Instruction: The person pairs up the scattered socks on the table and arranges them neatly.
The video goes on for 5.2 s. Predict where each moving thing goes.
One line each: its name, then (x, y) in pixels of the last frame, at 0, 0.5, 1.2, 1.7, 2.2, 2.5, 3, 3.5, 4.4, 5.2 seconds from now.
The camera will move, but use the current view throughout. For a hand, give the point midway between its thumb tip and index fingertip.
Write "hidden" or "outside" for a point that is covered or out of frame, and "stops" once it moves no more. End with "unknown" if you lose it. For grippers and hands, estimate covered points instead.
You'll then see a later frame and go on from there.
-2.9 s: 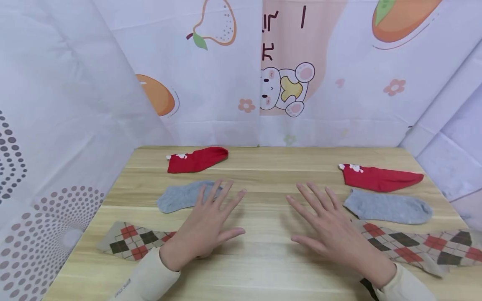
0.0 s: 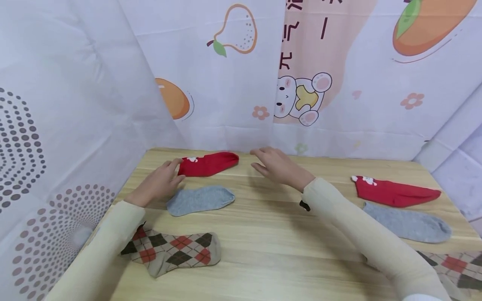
red sock with white decoration: (208, 165) (208, 165) (207, 165) (208, 165) (208, 166) (208, 165) (209, 166) (217, 168) (237, 172) (262, 188)
left hand: (179, 170) (176, 166) (179, 162) (177, 164) (175, 166) (173, 167) (173, 165) (172, 168) (187, 174) (209, 187)
right hand: (249, 161) (234, 158) (234, 162) (236, 163) (237, 163) (237, 161) (243, 162) (256, 165) (281, 167) (308, 188)

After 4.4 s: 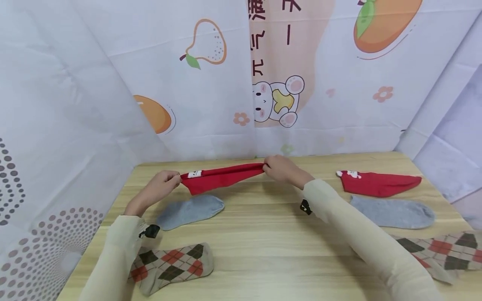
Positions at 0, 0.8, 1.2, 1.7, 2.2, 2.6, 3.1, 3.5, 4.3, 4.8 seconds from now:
red sock with white decoration: (220, 178) (244, 192) (256, 200) (267, 208) (281, 227) (287, 240) (289, 246) (288, 250) stops
left hand: (172, 184) (193, 195) (203, 200) (212, 207) (221, 222) (228, 233) (237, 243) (241, 247) (244, 242) (254, 235)
right hand: (265, 170) (291, 188) (305, 197) (319, 209) (335, 227) (342, 241) (336, 246) (334, 244) (331, 246) (337, 237)

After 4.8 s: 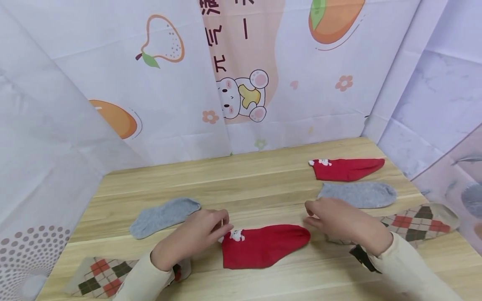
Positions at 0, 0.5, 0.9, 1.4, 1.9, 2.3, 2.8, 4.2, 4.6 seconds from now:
left hand: (227, 233) (245, 224) (264, 209) (283, 198) (295, 186) (304, 177) (316, 173) (314, 165) (307, 160)
right hand: (307, 225) (319, 201) (337, 184) (358, 168) (377, 158) (384, 156) (381, 165) (389, 174) (384, 166)

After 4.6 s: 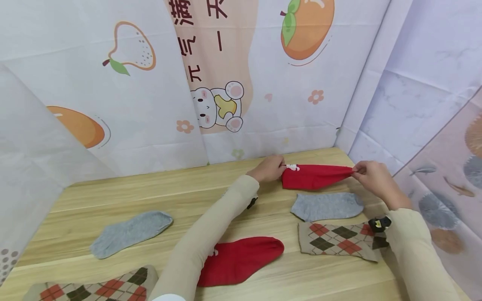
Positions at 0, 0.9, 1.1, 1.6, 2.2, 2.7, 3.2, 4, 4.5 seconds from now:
red sock with white decoration: (315, 176) (302, 176) (295, 177) (282, 183) (270, 189) (262, 194) (254, 204) (231, 234) (226, 255)
left hand: (283, 169) (268, 170) (262, 172) (246, 178) (233, 185) (224, 190) (214, 202) (187, 235) (181, 252)
right hand: (353, 175) (343, 172) (338, 174) (327, 178) (317, 183) (312, 189) (305, 196) (284, 220) (280, 240)

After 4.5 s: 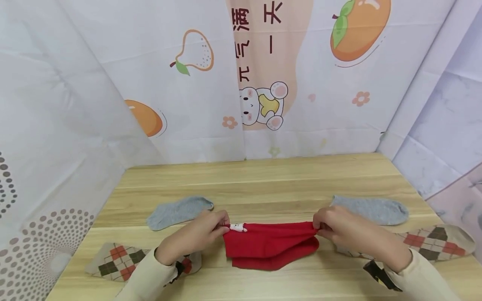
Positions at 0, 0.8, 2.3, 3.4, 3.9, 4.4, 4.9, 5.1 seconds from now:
red sock with white decoration: (271, 263) (271, 263) (268, 266) (268, 242) (268, 228) (269, 208) (268, 193) (268, 188)
red sock with white decoration: (267, 239) (268, 243) (268, 247) (268, 226) (268, 214) (269, 197) (268, 183) (267, 177)
left hand: (226, 233) (228, 236) (256, 278) (253, 249) (254, 234) (256, 213) (257, 196) (257, 191)
right hand: (317, 234) (317, 243) (286, 266) (284, 242) (285, 229) (282, 209) (279, 194) (278, 189)

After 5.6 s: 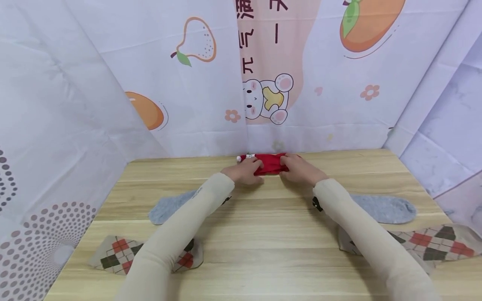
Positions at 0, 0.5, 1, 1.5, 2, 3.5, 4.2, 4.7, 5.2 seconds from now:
gray ankle sock: (170, 207) (170, 207) (170, 207) (170, 207) (170, 207) (170, 207) (171, 211) (171, 207) (172, 195)
left hand: (262, 176) (264, 175) (259, 189) (251, 212) (245, 226) (157, 194) (150, 209) (151, 202) (151, 195)
right hand: (282, 172) (280, 171) (286, 181) (284, 190) (267, 199) (200, 190) (206, 202) (207, 201) (207, 186)

